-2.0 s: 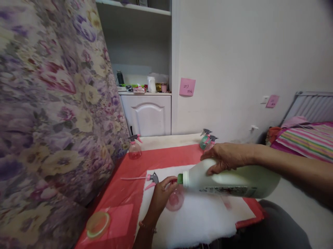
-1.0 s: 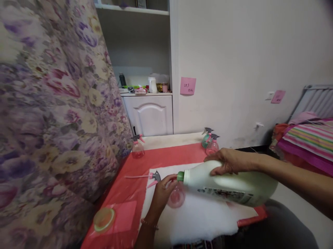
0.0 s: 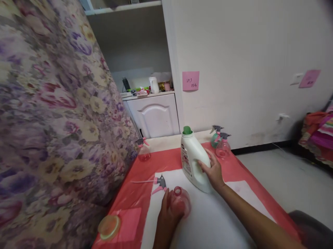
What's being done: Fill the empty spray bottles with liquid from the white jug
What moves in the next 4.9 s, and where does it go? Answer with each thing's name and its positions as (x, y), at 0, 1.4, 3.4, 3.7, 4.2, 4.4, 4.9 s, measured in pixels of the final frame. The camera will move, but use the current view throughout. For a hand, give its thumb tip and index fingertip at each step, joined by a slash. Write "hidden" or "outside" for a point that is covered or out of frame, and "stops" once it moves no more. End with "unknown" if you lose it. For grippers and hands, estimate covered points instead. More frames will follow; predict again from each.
clear pink spray bottle body: (180, 203) (195, 206) (214, 208) (214, 209) stops
grey and pink spray head with tube: (160, 182) (160, 182) hidden (176, 186) (182, 191) stops
left hand: (180, 207)/(168, 189) (178, 224)/(171, 205) unknown
right hand: (200, 161)/(205, 149) (194, 222)/(195, 189) (212, 211)/(212, 193) (214, 219)/(214, 192) (216, 221)/(215, 194) (218, 224)/(216, 195) (218, 226)/(216, 195)

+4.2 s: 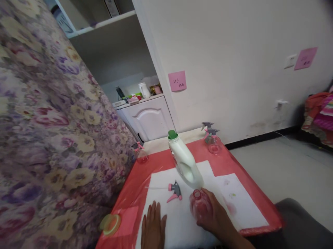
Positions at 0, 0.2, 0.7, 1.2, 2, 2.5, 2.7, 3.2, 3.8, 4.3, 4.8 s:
grey and pink spray head with tube: (175, 189) (175, 189) (175, 189) (175, 189) (175, 189) (165, 178) (158, 178) (161, 177) (190, 190) (193, 193) (193, 191)
left hand: (161, 216)/(159, 203) (163, 217)/(158, 204) (167, 219)/(160, 205) (166, 218)/(160, 204) (171, 189)/(175, 186) (163, 182)/(164, 177) (161, 180)/(161, 174) (174, 179)/(171, 172) (197, 192)/(195, 183) (199, 197)/(198, 186) (197, 195)/(197, 186)

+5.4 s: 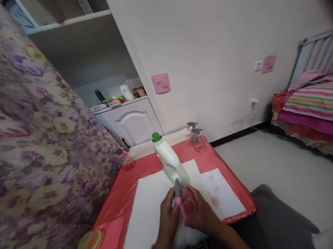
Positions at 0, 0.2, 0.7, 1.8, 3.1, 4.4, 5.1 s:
left hand: (180, 195)/(182, 187) (181, 196)/(182, 186) (180, 198)/(181, 185) (178, 205)/(179, 188) (179, 206)/(179, 189) (180, 205)/(179, 188) (165, 206)/(165, 190)
right hand: (186, 218)/(188, 186) (190, 201)/(187, 187) (184, 199)/(180, 192) (181, 199)/(177, 191) (179, 200)/(177, 189) (180, 198)/(178, 190) (181, 210)/(182, 185)

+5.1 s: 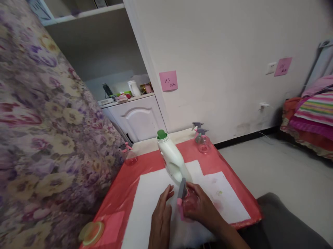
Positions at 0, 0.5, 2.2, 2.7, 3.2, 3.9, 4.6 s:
clear pink spray bottle body: (190, 204) hidden (210, 155) (207, 154) (208, 155) (208, 158) (208, 158)
grey and pink spray head with tube: (182, 191) hidden (212, 142) (207, 143) stops
left hand: (168, 205)/(168, 188) (172, 212)/(170, 199) unknown

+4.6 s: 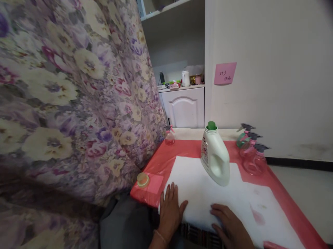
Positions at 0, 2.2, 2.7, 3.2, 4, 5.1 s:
pink spray bottle with grey trigger: (170, 136) hidden (200, 188) (217, 203) stops

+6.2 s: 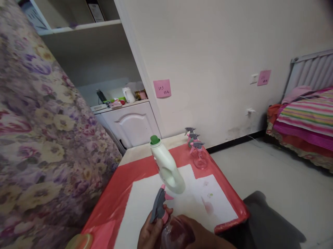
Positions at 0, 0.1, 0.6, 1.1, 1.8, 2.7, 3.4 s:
pink spray bottle with grey trigger: (172, 227) (172, 227) (172, 226) (171, 226) (169, 224) stops
left hand: (160, 217)/(165, 208) (160, 217)/(165, 209) (160, 217)/(165, 206) (165, 214)/(162, 205) (157, 211)/(153, 200) (150, 210)/(150, 196) (148, 209)/(148, 197)
right hand: outside/(171, 229) outside/(171, 230) outside/(172, 229) outside/(172, 225) outside/(173, 223) (183, 220)/(173, 223) (186, 217)/(174, 218)

